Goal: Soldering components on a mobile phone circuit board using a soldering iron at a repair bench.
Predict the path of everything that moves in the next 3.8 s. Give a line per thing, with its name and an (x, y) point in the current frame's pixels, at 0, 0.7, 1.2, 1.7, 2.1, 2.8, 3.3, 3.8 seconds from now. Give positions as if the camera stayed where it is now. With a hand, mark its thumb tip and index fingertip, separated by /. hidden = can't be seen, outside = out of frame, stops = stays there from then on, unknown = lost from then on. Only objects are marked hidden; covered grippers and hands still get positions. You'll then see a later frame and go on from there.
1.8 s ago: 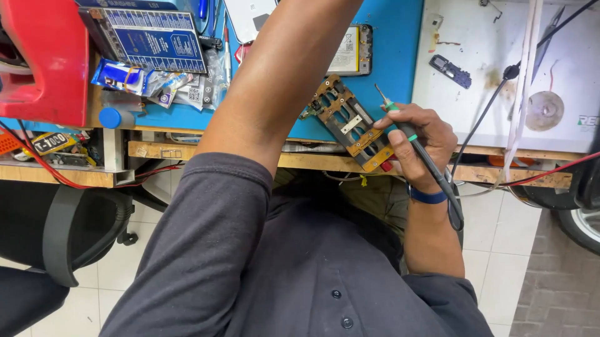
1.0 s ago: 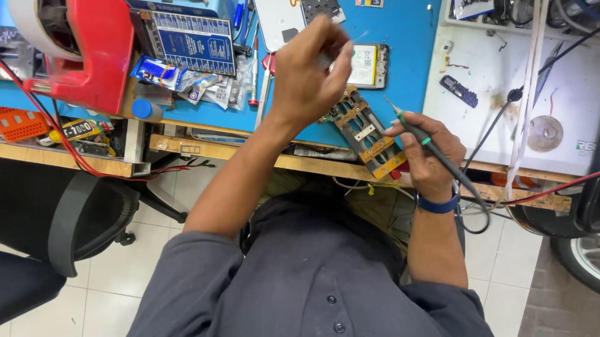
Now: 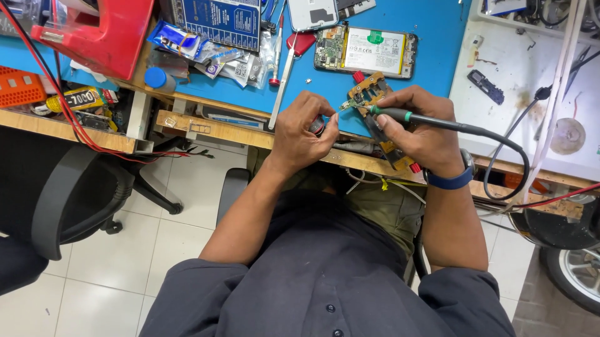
green and black soldering iron: (408, 117) (400, 118) (399, 117) (401, 117) (402, 117) (406, 115) (397, 139) (390, 143)
right hand: (379, 114)/(381, 101) (373, 117)/(375, 106) (373, 118)/(375, 107) (374, 117)/(376, 106) (375, 117)/(376, 106) (379, 116)/(379, 103) (374, 131)/(370, 126) (368, 131)/(367, 121)

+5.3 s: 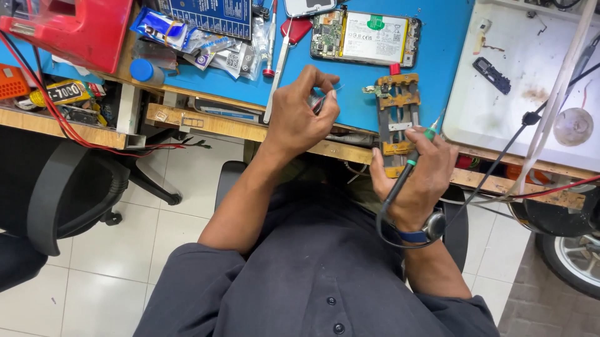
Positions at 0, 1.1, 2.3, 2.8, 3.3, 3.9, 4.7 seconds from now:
green and black soldering iron: (412, 162) (419, 142) (426, 124) (409, 118) (409, 116) (407, 142) (413, 135)
orange and black PCB clamp with small circuit board: (399, 124) (384, 125) (384, 124) stops
small spool of solder wire: (316, 103) (307, 107) hidden hidden outside (324, 128) (336, 131)
left hand: (331, 93)/(327, 95) (338, 91)/(339, 88) (187, 27)/(187, 27) unknown
right hand: (379, 146)/(407, 131) (389, 129)/(399, 117) (403, 105)/(406, 95) (373, 113)/(402, 88) (375, 102)/(409, 84) (376, 125)/(390, 119) (378, 118)/(389, 118)

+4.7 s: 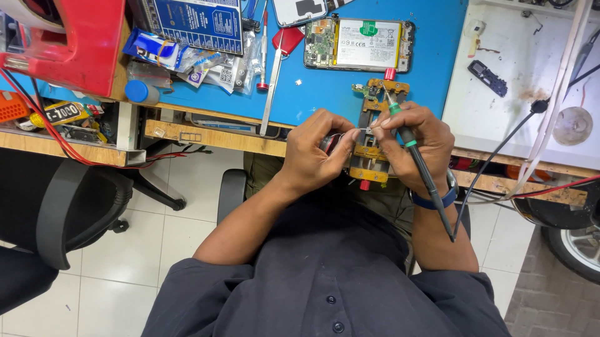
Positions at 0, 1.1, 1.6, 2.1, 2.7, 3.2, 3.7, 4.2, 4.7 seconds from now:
green and black soldering iron: (411, 144) (398, 135) (397, 134) (393, 139) (402, 134) (398, 134) stops
small spool of solder wire: (333, 143) (333, 115) stops
left hand: (357, 130)/(355, 128) (344, 101)/(339, 107) (344, 101)/(339, 109) (343, 101)/(338, 109) (346, 99)/(340, 105) (346, 101)/(340, 106) (350, 98)/(341, 106) stops
right hand: (376, 128)/(386, 128) (374, 115)/(380, 111) (372, 113)/(381, 110) (375, 119)/(369, 119) (379, 113)/(392, 103) (373, 112)/(385, 108) (369, 112)/(376, 107) stops

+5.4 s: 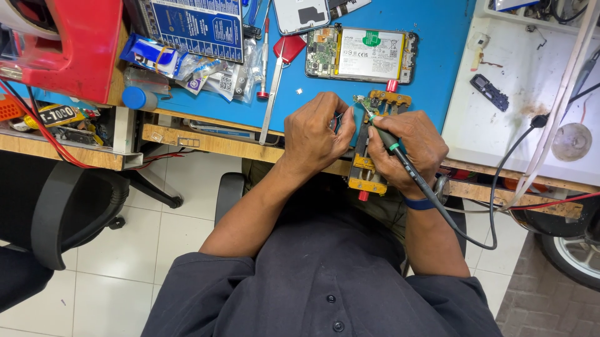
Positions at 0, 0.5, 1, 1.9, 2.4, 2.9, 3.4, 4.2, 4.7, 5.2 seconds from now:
green and black soldering iron: (394, 146) (395, 147) (395, 146) (395, 146) (394, 146) (395, 145) (395, 146) (395, 145) (398, 147) (415, 142)
right hand: (368, 126)/(374, 121) (369, 125)/(375, 121) (370, 124)/(374, 121) (370, 125)/(374, 121) (368, 125)/(373, 122) (368, 125)/(374, 121) (368, 125)/(373, 121) (369, 124)/(373, 121) (373, 123)/(379, 120) (387, 115)/(395, 114)

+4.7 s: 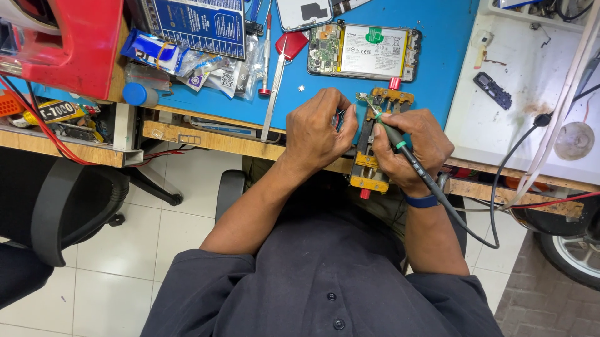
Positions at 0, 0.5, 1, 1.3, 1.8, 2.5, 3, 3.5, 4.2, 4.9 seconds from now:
green and black soldering iron: (400, 145) (418, 141) (398, 148) stops
right hand: (376, 121)/(382, 118) (390, 113)/(398, 112) (374, 120)/(381, 118) (371, 121)/(375, 119) stops

